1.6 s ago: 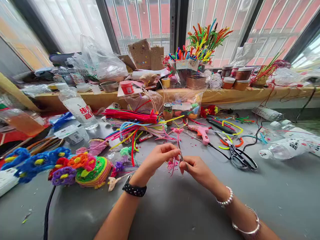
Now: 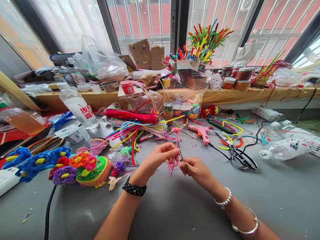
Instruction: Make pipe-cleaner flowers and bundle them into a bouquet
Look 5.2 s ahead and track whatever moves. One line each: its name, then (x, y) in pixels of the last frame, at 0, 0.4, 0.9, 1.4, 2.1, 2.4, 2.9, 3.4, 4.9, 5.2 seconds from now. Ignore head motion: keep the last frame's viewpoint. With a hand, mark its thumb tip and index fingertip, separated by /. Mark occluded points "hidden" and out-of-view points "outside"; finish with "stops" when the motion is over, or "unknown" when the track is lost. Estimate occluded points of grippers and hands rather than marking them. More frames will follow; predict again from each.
pink pipe-cleaner flower: (178, 142) (180, 143) (180, 142) (178, 142) (173, 139) (173, 139) (170, 142) (170, 142) (180, 141) (181, 142)
left hand: (180, 150)/(176, 158) (181, 152)/(178, 159) (182, 153)/(179, 159) (181, 151)/(179, 157) (177, 145)/(176, 149) (178, 147)/(177, 146) (172, 141)/(174, 144) (168, 138)/(172, 140) (181, 152)/(181, 159) (182, 155)/(182, 162)
right hand: (180, 162)/(187, 175) (185, 164)/(180, 175) (181, 161)/(182, 172) (179, 161)/(186, 174) (176, 162)/(178, 172) (176, 164)/(177, 169) (175, 168)/(176, 174) (173, 168)/(175, 172) (188, 165)/(182, 178) (187, 164)/(182, 179)

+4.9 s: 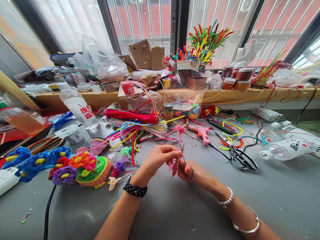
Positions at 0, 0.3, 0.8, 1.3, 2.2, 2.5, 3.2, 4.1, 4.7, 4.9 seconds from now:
right hand: (188, 165)/(182, 179) (187, 164)/(182, 179) (184, 162)/(182, 179) (183, 162)/(182, 178) (184, 162)/(176, 175) (181, 163)/(183, 176) (185, 159)/(183, 176) (183, 161)/(181, 176) (182, 160)/(186, 178) (185, 160)/(182, 177)

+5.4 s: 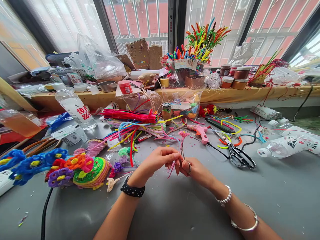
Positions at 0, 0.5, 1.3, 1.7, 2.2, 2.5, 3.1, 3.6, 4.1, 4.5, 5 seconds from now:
left hand: (181, 156)/(181, 163) (180, 155)/(181, 163) (180, 153)/(178, 160) (180, 153)/(179, 159) (180, 152)/(179, 158) (180, 154)/(178, 158) (182, 157)/(178, 161) (182, 157)/(177, 160) (180, 153)/(176, 157) (180, 152)/(176, 157) (181, 154)/(176, 160)
right hand: (184, 161)/(180, 176) (181, 159)/(183, 176) (181, 160)/(182, 178) (180, 161)/(182, 178) (185, 158)/(182, 175) (181, 163)/(178, 179) (180, 167)/(179, 180) (178, 166)/(181, 181) (176, 162)/(184, 179) (180, 165)/(178, 182) (179, 166)/(177, 182)

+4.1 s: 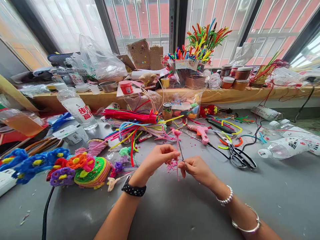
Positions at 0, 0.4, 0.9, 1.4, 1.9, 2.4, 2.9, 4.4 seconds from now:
right hand: (177, 162)/(184, 179) (181, 165)/(178, 182) (180, 166)/(177, 182) (176, 164)/(182, 183) (181, 163)/(178, 182) (177, 163)/(179, 184) (183, 161)/(178, 179) (177, 163)/(183, 182)

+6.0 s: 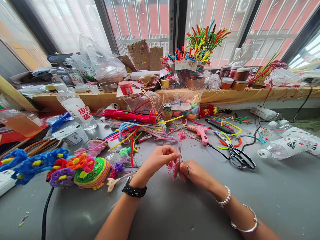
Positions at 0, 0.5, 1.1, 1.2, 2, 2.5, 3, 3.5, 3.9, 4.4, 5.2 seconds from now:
pink pipe-cleaner flower: (180, 144) (180, 143) (179, 145) (180, 145) (176, 140) (179, 142) (174, 139) (167, 140) stops
left hand: (182, 155)/(177, 159) (181, 154)/(176, 157) (182, 155)/(177, 159) (182, 156)/(178, 159) (178, 149)/(174, 153) (182, 154)/(179, 159) (178, 149)/(177, 153) (167, 140)/(168, 144) (170, 141)/(169, 147) (172, 142)/(170, 148) (170, 141)/(169, 145)
right hand: (181, 163)/(180, 183) (179, 163)/(175, 181) (178, 163)/(177, 182) (179, 163)/(176, 182) (178, 161)/(184, 180) (176, 169)/(176, 188) (175, 166)/(178, 174) (177, 161)/(177, 173) (183, 169)/(173, 183) (184, 176)/(175, 187) (177, 171)/(183, 186)

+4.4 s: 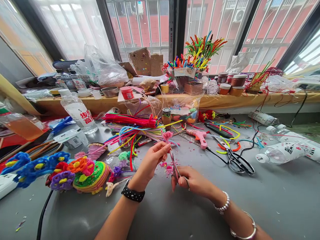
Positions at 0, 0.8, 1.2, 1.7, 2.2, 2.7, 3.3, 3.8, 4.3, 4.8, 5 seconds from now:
small metal scissors: (175, 167) (175, 166) (177, 164) (175, 168) (175, 166) (175, 165) (174, 168) (174, 167) (176, 164) (183, 159) (183, 159)
right hand: (182, 179)/(173, 192) (175, 175)/(182, 191) (182, 169)/(178, 188) (184, 175)/(176, 196) (177, 176)/(179, 194) (175, 173)/(180, 190) (179, 176)/(173, 191) (175, 176)/(178, 192) (173, 173)/(181, 186) (175, 166)/(175, 176) (174, 168)/(174, 178)

